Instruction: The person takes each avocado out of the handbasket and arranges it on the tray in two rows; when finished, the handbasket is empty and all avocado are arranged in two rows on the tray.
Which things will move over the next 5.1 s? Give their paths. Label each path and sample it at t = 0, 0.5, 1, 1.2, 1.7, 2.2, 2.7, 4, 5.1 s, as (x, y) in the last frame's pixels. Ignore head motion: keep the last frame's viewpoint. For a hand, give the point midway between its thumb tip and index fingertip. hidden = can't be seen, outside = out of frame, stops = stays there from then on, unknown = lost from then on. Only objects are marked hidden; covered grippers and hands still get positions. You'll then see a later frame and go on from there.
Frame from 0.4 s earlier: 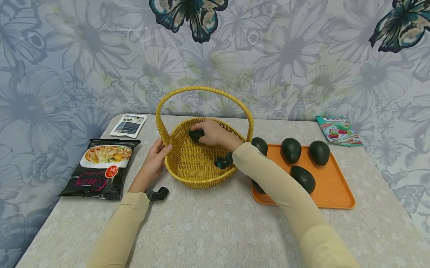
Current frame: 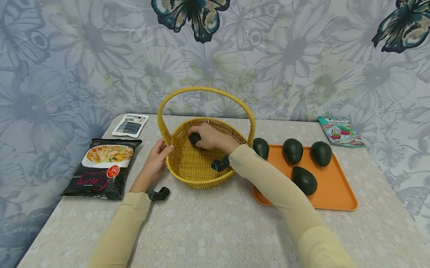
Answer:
dark green avocado: (199, 139) (197, 139) (198, 139) (199, 138) (200, 141) (204, 153) (235, 162) (327, 170) (330, 170)
right hand: (187, 139) (184, 139) (185, 139) (187, 138) (187, 138) (193, 149) (226, 157) (327, 164) (329, 163)

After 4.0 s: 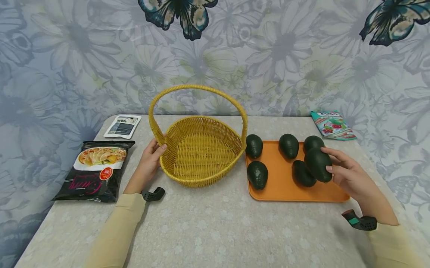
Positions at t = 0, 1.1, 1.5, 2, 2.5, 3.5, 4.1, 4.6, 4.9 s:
dark green avocado: (318, 164) (322, 164) (328, 168) (331, 175) (329, 177) (326, 176) (324, 177) (328, 175) (328, 175)
right hand: (318, 158) (320, 157) (326, 162) (325, 169) (323, 169) (322, 169) (319, 169) (322, 168) (322, 167)

